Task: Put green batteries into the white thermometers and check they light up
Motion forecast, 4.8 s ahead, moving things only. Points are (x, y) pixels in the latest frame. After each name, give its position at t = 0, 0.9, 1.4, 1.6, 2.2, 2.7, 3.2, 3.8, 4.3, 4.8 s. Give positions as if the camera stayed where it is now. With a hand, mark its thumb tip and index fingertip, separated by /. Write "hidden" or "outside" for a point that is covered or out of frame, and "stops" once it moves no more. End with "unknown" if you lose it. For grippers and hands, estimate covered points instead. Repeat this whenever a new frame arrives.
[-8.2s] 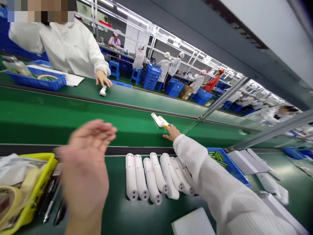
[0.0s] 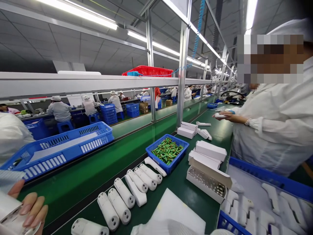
white thermometer: hidden hidden hidden hidden (58, 194) (45, 200) (51, 195) (59, 192) (62, 182) (49, 204)
pair of green batteries: hidden hidden (154, 138) (134, 140) (98, 159) (71, 208) (67, 205) (76, 187) hidden hidden

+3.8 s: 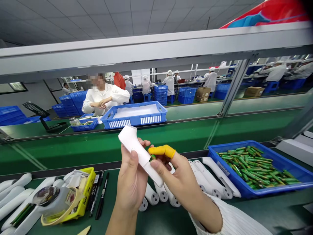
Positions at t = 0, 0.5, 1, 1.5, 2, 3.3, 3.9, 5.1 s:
white thermometer: (140, 155) (142, 147) (134, 160) (125, 150) (124, 149) (89, 149) stops
white thermometer: (151, 195) (151, 195) (151, 195) (151, 195) (151, 195) (128, 153) (131, 154) hidden
pair of green batteries: hidden hidden hidden hidden hidden (177, 141) (148, 170) hidden
left hand: (132, 147)/(137, 139) (135, 144)/(134, 131) (127, 162)/(133, 146) (124, 140)/(133, 139) (133, 154)/(124, 146) (132, 143)/(131, 135) (127, 145)/(134, 140) unknown
right hand: (152, 160)/(149, 155) (151, 158)/(146, 149) (146, 168)/(141, 169) (222, 125)/(216, 130) (212, 151)/(220, 153) (184, 140)/(177, 141) (139, 176)/(143, 165) unknown

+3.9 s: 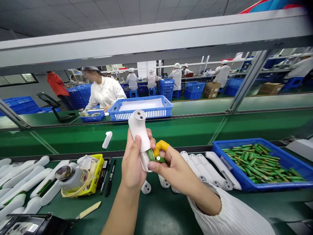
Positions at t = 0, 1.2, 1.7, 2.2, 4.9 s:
white thermometer: (142, 140) hidden hidden (149, 141) (164, 136)

